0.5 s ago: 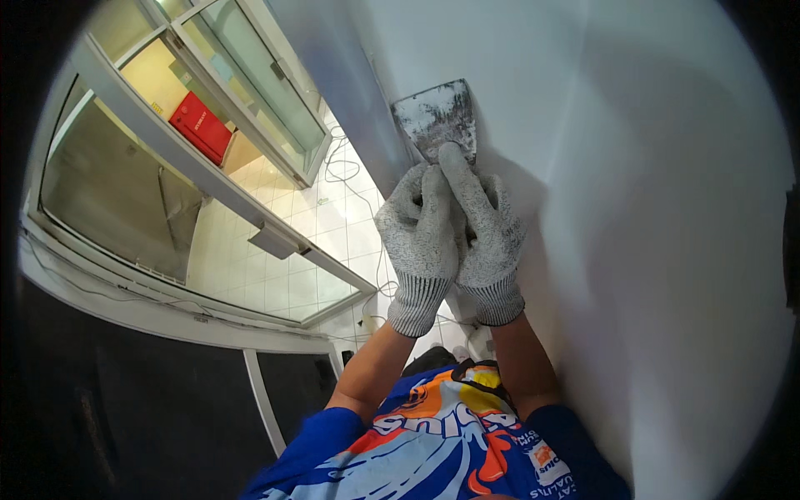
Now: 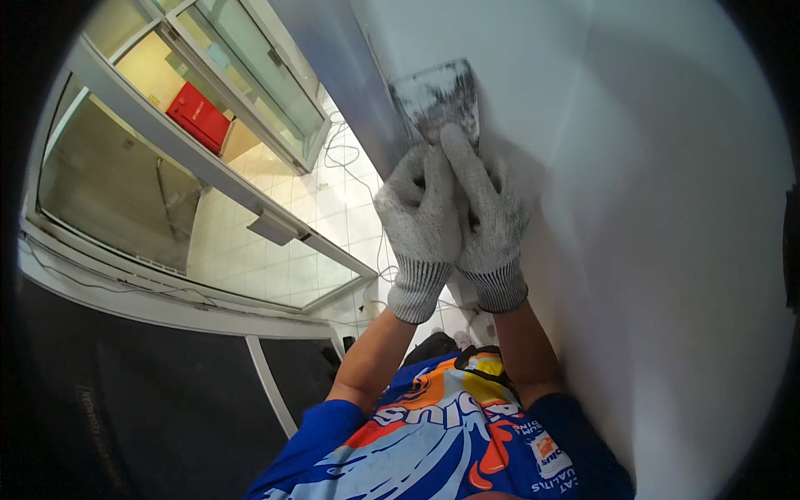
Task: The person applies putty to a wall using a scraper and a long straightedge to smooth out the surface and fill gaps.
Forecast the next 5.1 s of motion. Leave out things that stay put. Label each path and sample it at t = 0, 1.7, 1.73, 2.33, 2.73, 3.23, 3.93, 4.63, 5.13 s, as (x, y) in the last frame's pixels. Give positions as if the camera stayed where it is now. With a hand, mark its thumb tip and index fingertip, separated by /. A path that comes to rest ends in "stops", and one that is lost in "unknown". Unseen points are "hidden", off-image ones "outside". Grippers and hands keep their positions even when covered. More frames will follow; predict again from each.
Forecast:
metal putty scraper: (438, 106) (436, 104) (431, 98) (435, 101) (432, 88) (428, 99) (427, 89) (428, 69) (427, 88)
left hand: (443, 153)/(452, 160) (443, 147)/(441, 148) (442, 143)/(439, 142) (440, 150)/(437, 146) (432, 145)/(431, 144) (436, 139)/(435, 139) (438, 143)/(436, 141) (433, 129)/(435, 132) (433, 137)/(428, 132)
right hand: (443, 197)/(453, 139) (428, 189)/(452, 129) (426, 187)/(450, 128) (425, 196)/(452, 135) (422, 190)/(452, 122) (419, 188)/(446, 123) (422, 185)/(447, 123) stops

